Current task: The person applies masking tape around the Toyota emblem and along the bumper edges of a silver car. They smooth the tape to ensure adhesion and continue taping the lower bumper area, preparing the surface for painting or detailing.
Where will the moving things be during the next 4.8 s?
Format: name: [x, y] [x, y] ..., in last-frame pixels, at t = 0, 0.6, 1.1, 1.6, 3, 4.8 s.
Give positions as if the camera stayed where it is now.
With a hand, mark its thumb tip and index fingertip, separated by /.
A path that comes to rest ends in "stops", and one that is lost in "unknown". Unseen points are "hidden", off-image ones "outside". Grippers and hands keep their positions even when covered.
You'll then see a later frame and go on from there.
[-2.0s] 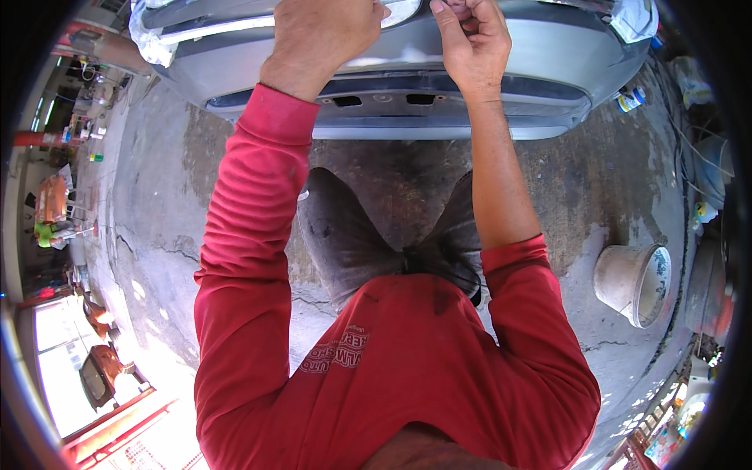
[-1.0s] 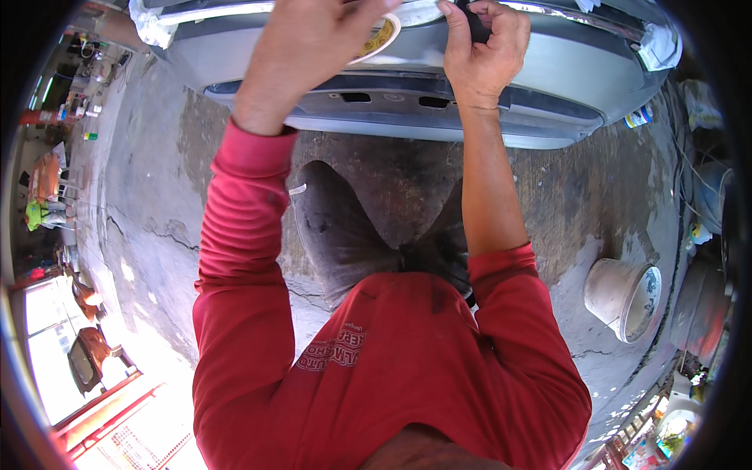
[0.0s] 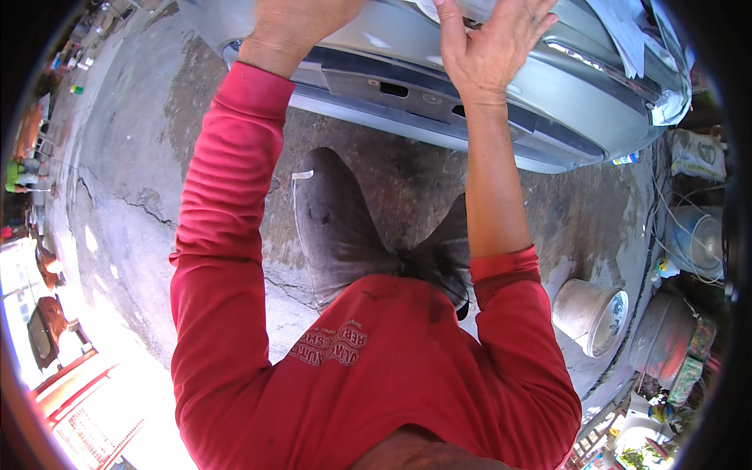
roll of white masking tape: hidden hidden [349, 112] [415, 97] hidden hidden
left hand: outside [378, 5]/outside [364, 107]/[349, 92] [431, 95]/[425, 79] [476, 22]/[464, 15] [407, 5]/outside
right hand: outside outside [432, 48]/[486, 15] [464, 98]/[473, 93] [508, 37]/[577, 35] [433, 3]/outside

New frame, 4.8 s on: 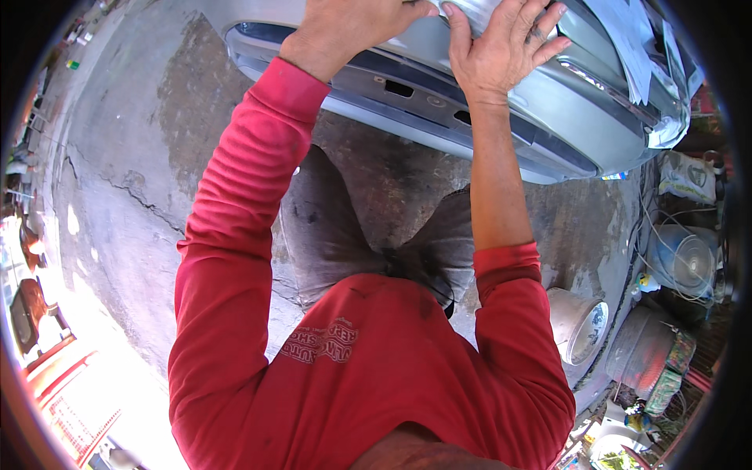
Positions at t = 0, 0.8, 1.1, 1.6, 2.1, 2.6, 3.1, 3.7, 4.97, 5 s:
roll of white masking tape: hidden [365, 176] [371, 176] [408, 108] [403, 96] hidden hidden [447, 64] hidden hidden
left hand: [428, 4]/outside [387, 165]/[396, 143] [385, 187]/[396, 150] [418, 114]/[436, 77] [414, 100]/[420, 87] [484, 40]/[466, 35] [484, 38]/[469, 33] [463, 60]/[487, 46] [418, 34]/[446, 18] [417, 33]/[446, 18]
right hand: [452, 6]/outside [446, 3]/outside [465, 12]/[557, 1] [436, 120]/[440, 114] [453, 120]/[462, 115] [533, 56]/[592, 40] [510, 53]/[586, 36] [519, 47]/[588, 36] [464, 18]/outside [464, 17]/outside

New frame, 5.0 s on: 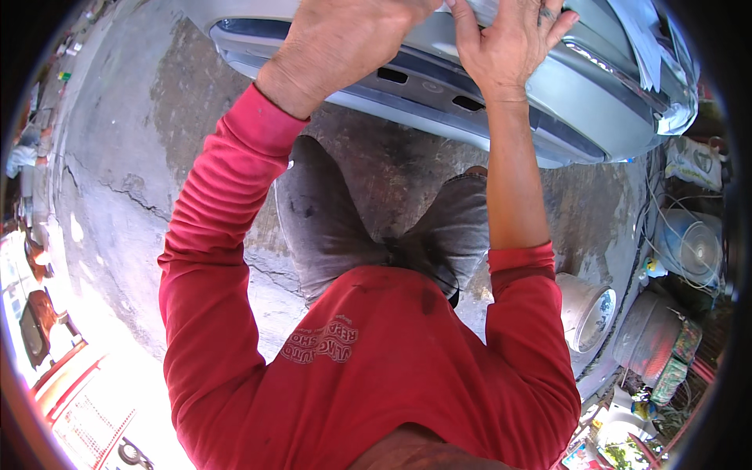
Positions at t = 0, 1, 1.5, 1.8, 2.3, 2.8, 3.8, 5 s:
roll of white masking tape: hidden [388, 218] [389, 201] [383, 204] [386, 201] [385, 194] [385, 181] [329, 113]
left hand: [405, 14]/outside [410, 206]/[419, 193] [409, 193]/[412, 181] [405, 195]/[406, 183] [400, 197]/[402, 186] [400, 203]/[401, 192] [392, 191]/[398, 171] [329, 73]/[323, 40]
right hand: outside outside [477, 17]/[461, 5] [469, 6]/[458, 4] [468, 5]/outside [468, 1]/outside [434, 62]/outside [481, 12]/outside

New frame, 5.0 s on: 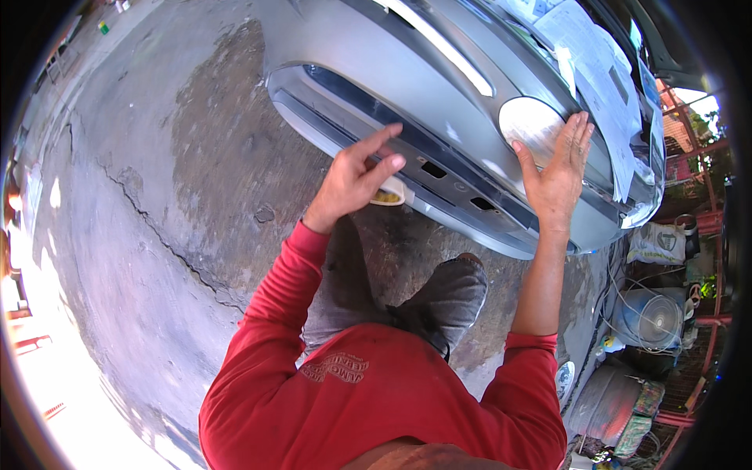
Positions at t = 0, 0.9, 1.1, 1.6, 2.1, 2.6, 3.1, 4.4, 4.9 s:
roll of white masking tape: [387, 192] [382, 100] [422, 168] [499, 238] [550, 240] [583, 246] [558, 264] [571, 224] [583, 223]
left hand: [401, 160]/[396, 129] [406, 63]/[412, 50] [424, 121]/[438, 126] [492, 255]/[518, 241] [545, 253]/[565, 248] [579, 251]/[593, 235] [557, 268]/[567, 253] [566, 243]/[582, 222] [575, 227]/[596, 216]
right hand: [515, 141]/[577, 113] [505, 148]/[566, 114] [499, 136]/[558, 110] [499, 245]/[503, 226] [554, 245]/[550, 242] [602, 226]/[613, 222] [605, 209]/[617, 197] [589, 239]/[591, 222] [621, 224]/[619, 225]

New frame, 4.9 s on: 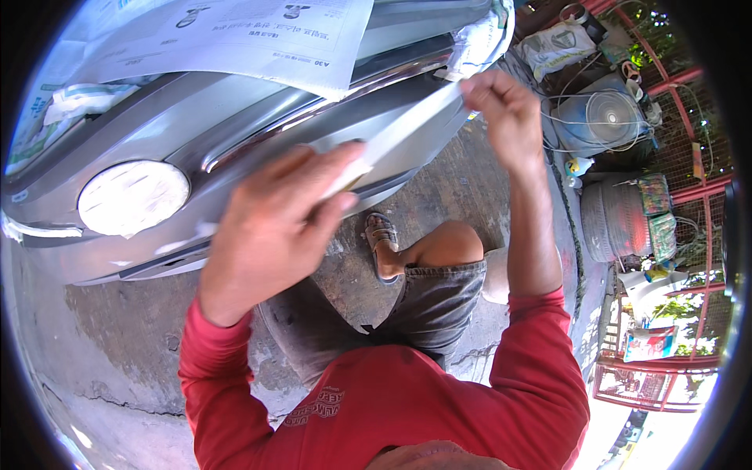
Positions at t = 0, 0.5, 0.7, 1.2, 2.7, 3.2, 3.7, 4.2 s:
roll of white masking tape: [341, 181] [282, 190] [283, 188] [276, 182] [246, 183] [231, 181] [230, 168] [229, 169]
left hand: [337, 196]/[359, 146] [280, 210]/[288, 165] [281, 203]/[290, 159] [265, 193]/[276, 150] [236, 193]/[263, 146] [224, 211]/[261, 151] [217, 198]/[252, 141] [216, 201]/[255, 141]
right hand: [463, 85]/[462, 88] [458, 49]/[459, 56] [456, 50]/[459, 56] [456, 49]/[460, 57] [445, 74]/[441, 60] [434, 88]/[430, 61] [432, 92]/[430, 59] [397, 120]/[397, 71]

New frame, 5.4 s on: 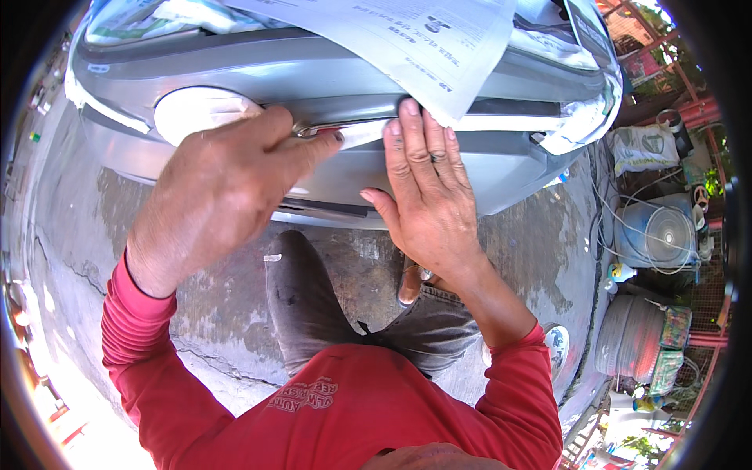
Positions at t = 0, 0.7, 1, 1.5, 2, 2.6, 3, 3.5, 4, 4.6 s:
roll of white masking tape: hidden [275, 144] [277, 145] [263, 153] [267, 150] [267, 150] [278, 176] [328, 205] [366, 193] [342, 192]
left hand: [279, 174]/[330, 133] [256, 171]/[302, 130] [259, 173]/[298, 129] [254, 179]/[282, 139] [257, 178]/[279, 138] [253, 175]/[281, 132] [277, 176]/[292, 140] [328, 179]/[315, 132] [345, 175]/[331, 127] [320, 174]/[311, 123]

